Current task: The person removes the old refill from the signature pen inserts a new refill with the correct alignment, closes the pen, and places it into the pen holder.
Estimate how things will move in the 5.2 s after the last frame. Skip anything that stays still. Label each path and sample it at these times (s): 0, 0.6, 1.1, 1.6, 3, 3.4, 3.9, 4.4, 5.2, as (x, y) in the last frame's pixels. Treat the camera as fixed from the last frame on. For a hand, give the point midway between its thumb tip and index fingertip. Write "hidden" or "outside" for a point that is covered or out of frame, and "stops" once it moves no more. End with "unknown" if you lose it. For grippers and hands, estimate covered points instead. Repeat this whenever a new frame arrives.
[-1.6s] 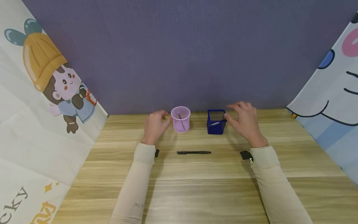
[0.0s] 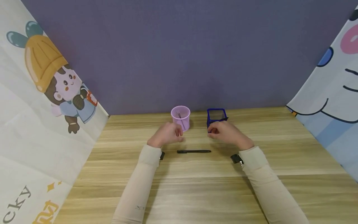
black pen barrel: (190, 151) (190, 151) (190, 151) (190, 152) (191, 151) (191, 146) (191, 139) (193, 132) (193, 131)
black pen grip section with refill: (205, 151) (205, 151) (205, 151) (205, 151) (204, 151) (205, 145) (206, 138) (208, 131) (209, 130)
left hand: (183, 139) (184, 148) (184, 151) (184, 152) (184, 152) (185, 148) (186, 140) (189, 133) (188, 133)
right hand: (210, 135) (209, 144) (208, 149) (209, 151) (210, 152) (209, 146) (209, 139) (214, 132) (216, 131)

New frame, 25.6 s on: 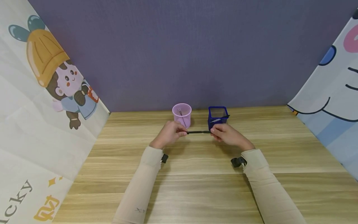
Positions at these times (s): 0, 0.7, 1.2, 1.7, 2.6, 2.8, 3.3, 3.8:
right hand: (214, 134) (215, 133) (217, 133) (218, 132) (219, 132) stops

